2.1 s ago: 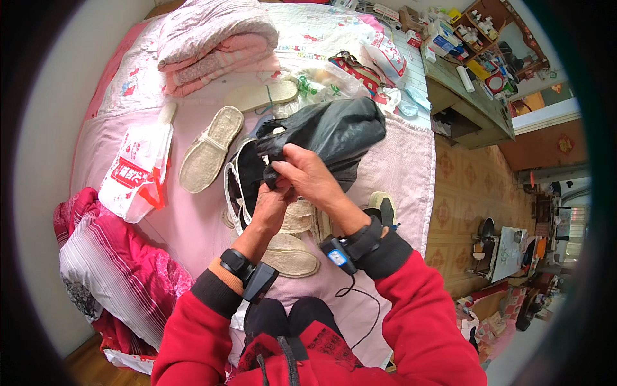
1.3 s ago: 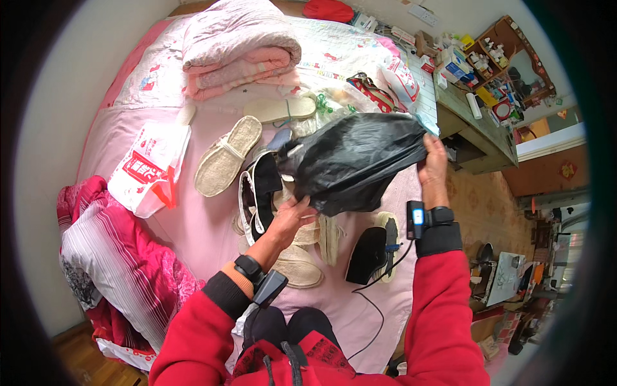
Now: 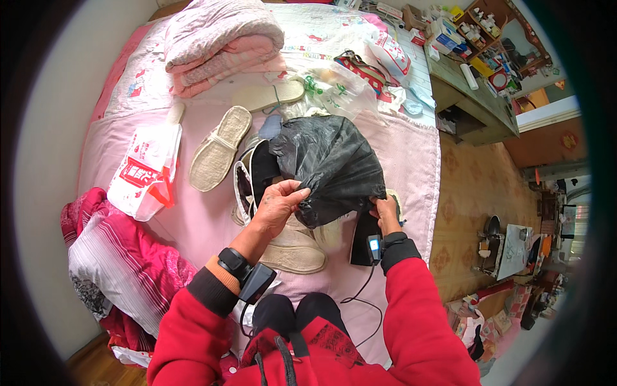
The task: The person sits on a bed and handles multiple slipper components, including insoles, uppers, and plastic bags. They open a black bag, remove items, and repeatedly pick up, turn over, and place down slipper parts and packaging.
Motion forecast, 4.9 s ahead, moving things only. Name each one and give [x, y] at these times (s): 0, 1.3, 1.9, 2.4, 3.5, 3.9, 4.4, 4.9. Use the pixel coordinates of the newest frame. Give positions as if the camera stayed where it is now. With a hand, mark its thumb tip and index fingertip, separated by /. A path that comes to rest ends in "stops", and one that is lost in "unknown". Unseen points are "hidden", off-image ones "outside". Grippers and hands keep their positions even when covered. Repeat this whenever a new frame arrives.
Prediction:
black plastic bag: [330, 166] [320, 109] [323, 99] [333, 103] [436, 218] [420, 220] [453, 192] [448, 155]
bunch of cloth strips, thread and slipper parts: hidden [353, 168] [344, 150] stops
left hand: [306, 190]/[306, 188] [200, 110]/[206, 103] [187, 100]/[194, 91] [232, 133]/[238, 128] [222, 214]/[223, 209] [223, 216]/[224, 210] [225, 220]/[225, 216] [191, 215]/[191, 211]
right hand: [371, 198]/[375, 194] [412, 65]/[408, 59] [453, 38]/[445, 30] [441, 82]/[436, 77] [462, 257]/[464, 253] [450, 255]/[452, 250] [505, 177]/[503, 170] [490, 167]/[489, 159]

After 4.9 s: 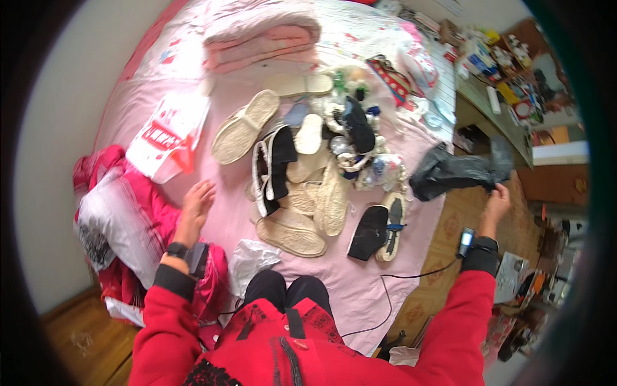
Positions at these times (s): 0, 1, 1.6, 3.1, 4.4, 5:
black plastic bag: [457, 171] [419, 160] stops
white and clear plastic bag: [251, 262] [251, 262] [252, 262] [295, 176] [298, 174] [288, 173]
left hand: [208, 184]/[208, 180] [212, 235]/[210, 229] [235, 252]/[236, 256] [257, 177]/[263, 175] [247, 176]/[247, 178] [230, 172]/[233, 172]
right hand: [495, 191]/[495, 183] [463, 177]/[470, 168] [433, 183]/[436, 174] [390, 172]/[401, 154] [354, 172]/[352, 170] [352, 178]/[352, 176]

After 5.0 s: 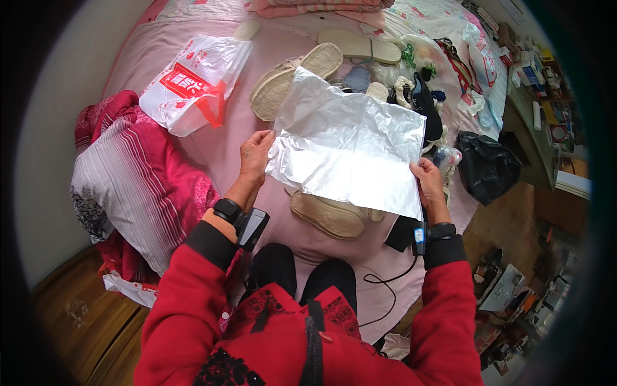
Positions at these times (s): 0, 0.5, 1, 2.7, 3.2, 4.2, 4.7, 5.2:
white and clear plastic bag: [347, 145] [330, 146] [330, 114] [338, 126] [341, 126] [329, 140] [337, 140] [335, 136]
left hand: [273, 132]/[276, 132] [246, 131]/[245, 128] [356, 169]/[352, 149] [354, 177]/[353, 176] [352, 174]/[348, 172] [338, 185]/[332, 187] [363, 190]/[364, 181] [359, 167]/[359, 167]
right hand: [410, 164]/[410, 161] [395, 166]/[397, 158] [371, 140]/[366, 143] [377, 146]/[373, 145] [370, 163]/[369, 150] [419, 152]/[417, 149] [372, 160]/[368, 163] [371, 165]/[364, 164]

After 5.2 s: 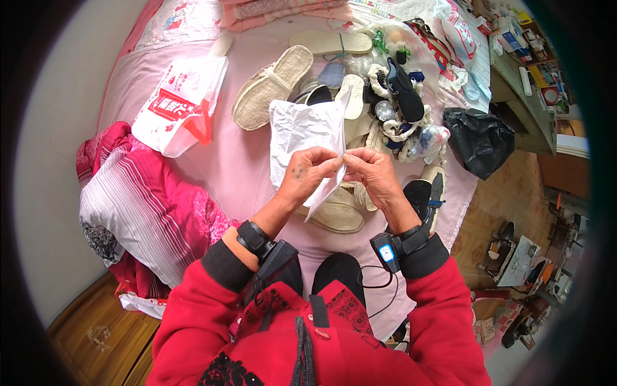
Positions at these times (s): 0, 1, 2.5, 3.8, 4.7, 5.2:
white and clear plastic bag: [307, 135] [311, 146] [341, 116] [377, 118] [351, 89] [340, 106]
left hand: [338, 160]/[339, 160] [336, 161]/[339, 165] [365, 137]/[364, 132] [350, 145]/[351, 145] [348, 154]/[344, 153] [346, 144]/[350, 149]
right hand: [349, 156]/[343, 156] [349, 161]/[344, 161] [372, 134]/[366, 137] [434, 88]/[428, 89] [349, 145]/[348, 147] [363, 140]/[356, 140]

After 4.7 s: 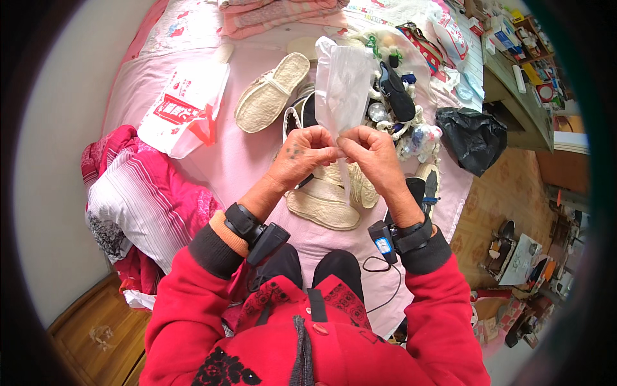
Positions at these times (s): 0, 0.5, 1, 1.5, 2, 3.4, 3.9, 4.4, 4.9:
white and clear plastic bag: [341, 92] [331, 107] [326, 121] [332, 126] [292, 112] [265, 91] [302, 96] [316, 114] [326, 141]
left hand: [340, 150]/[336, 150] [338, 140]/[341, 145] [283, 116]/[290, 114] [305, 121]/[304, 117] [239, 87]/[241, 77] [267, 134]/[269, 119] [226, 112]/[214, 108] [226, 114]/[232, 124] [238, 119]/[239, 119]
right hand: [341, 143]/[341, 144] [352, 136]/[347, 137] [380, 132]/[374, 134] [369, 143]/[365, 146] [361, 121]/[359, 125] [283, 134]/[282, 108] [362, 107]/[357, 103] [399, 102]/[388, 100] [396, 127]/[384, 128]

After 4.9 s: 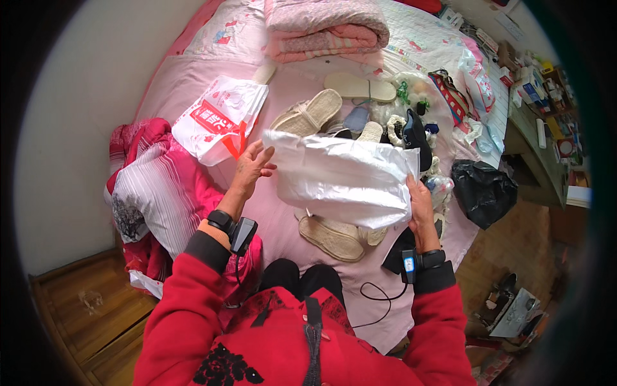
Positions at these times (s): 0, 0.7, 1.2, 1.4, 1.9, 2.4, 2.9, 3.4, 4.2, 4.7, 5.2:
white and clear plastic bag: [345, 179] [323, 205] [308, 168] [328, 175] [344, 185] [348, 162] [326, 147] [331, 149] [319, 168] [317, 164] [274, 161]
left hand: [270, 146]/[270, 144] [263, 161]/[263, 169] [240, 124]/[244, 127] [262, 135]/[265, 136] [281, 170]/[285, 166] [268, 150]/[272, 146] [268, 156]/[265, 141] [293, 113]/[282, 104] [283, 116]/[283, 122] [263, 122]/[265, 129] [225, 117]/[222, 113]
right hand: [410, 177]/[399, 176] [391, 187]/[380, 187] [353, 194]/[353, 189] [386, 183]/[383, 173] [417, 184]/[402, 183] [429, 176]/[431, 161] [369, 203]/[374, 182] [387, 157]/[382, 162] [363, 184]/[358, 181] [381, 165]/[373, 165] [316, 155]/[310, 155]

